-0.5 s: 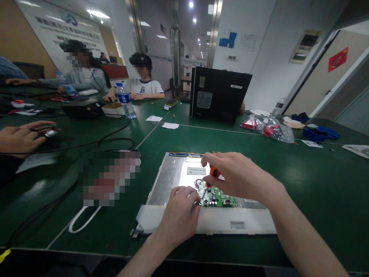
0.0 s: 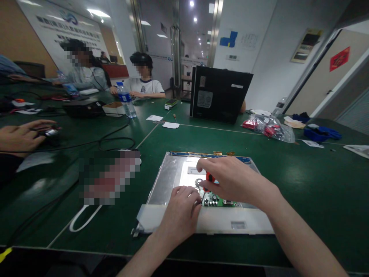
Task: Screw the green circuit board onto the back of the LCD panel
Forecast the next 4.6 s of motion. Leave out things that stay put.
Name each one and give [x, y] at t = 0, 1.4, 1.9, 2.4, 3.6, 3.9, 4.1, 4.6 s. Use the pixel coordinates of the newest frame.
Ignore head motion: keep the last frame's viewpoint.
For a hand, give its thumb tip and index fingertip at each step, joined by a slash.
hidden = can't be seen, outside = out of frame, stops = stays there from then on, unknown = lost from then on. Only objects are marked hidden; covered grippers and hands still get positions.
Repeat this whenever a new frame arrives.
orange and black screwdriver: [209, 178] [217, 170] [248, 149] [265, 161] [256, 166] [254, 165] [255, 163] [253, 161]
left hand: [197, 205]/[201, 206] [193, 204]/[200, 200] [193, 180]/[192, 171] [230, 174]/[230, 171] [227, 182]/[228, 184] stops
right hand: [204, 181]/[200, 174] [215, 170]/[213, 159] [251, 144]/[256, 143] [266, 147]/[266, 152] [255, 151]/[252, 153] [256, 149]/[253, 153] [259, 148]/[255, 151] [260, 147]/[257, 149]

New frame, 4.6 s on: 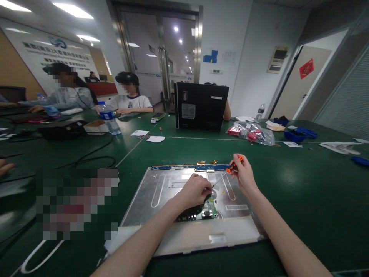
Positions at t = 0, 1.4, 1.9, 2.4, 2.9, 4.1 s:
orange and black screwdriver: [230, 169] [226, 171] [222, 174] [218, 172] stops
right hand: [234, 155]/[234, 157] [224, 166]/[226, 156] [220, 170]/[222, 159] [217, 174]/[219, 154] [216, 174]/[217, 156] [214, 174]/[217, 157]

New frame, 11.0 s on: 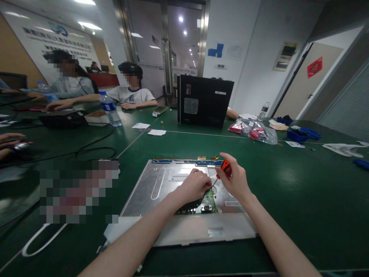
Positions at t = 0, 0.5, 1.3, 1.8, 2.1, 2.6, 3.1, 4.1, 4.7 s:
right hand: [218, 168]/[219, 155] [217, 169]/[219, 156] [225, 168]/[222, 152] [224, 167]/[221, 153] [218, 168]/[220, 156] [217, 168]/[220, 157] [217, 168]/[220, 157] [219, 167]/[218, 157] [213, 167]/[217, 168]

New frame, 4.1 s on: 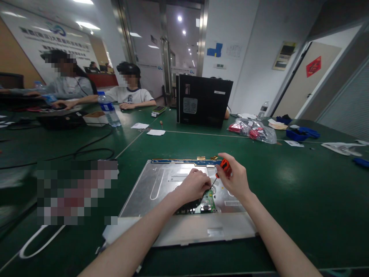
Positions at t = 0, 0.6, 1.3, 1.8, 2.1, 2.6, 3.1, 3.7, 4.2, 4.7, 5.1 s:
right hand: [218, 167]/[217, 157] [212, 166]/[216, 168] [215, 164]/[216, 162] [215, 170]/[215, 164] [213, 164]/[215, 163] [212, 165]/[217, 168] [212, 161]/[218, 165] [214, 165]/[212, 159] [212, 159]/[218, 161] [214, 161]/[216, 161] [210, 158]/[218, 163]

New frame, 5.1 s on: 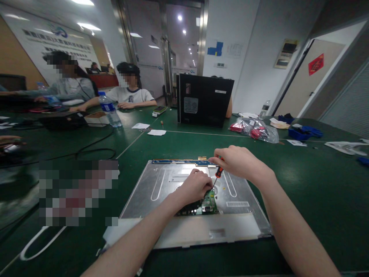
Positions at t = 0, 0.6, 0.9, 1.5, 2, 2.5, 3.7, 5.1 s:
right hand: [211, 159]/[219, 163] [216, 164]/[215, 160] [212, 160]/[219, 162] [217, 165]/[216, 160] [216, 167]/[216, 160] [211, 167]/[217, 160] [217, 163]/[217, 161] [209, 162]/[212, 160]

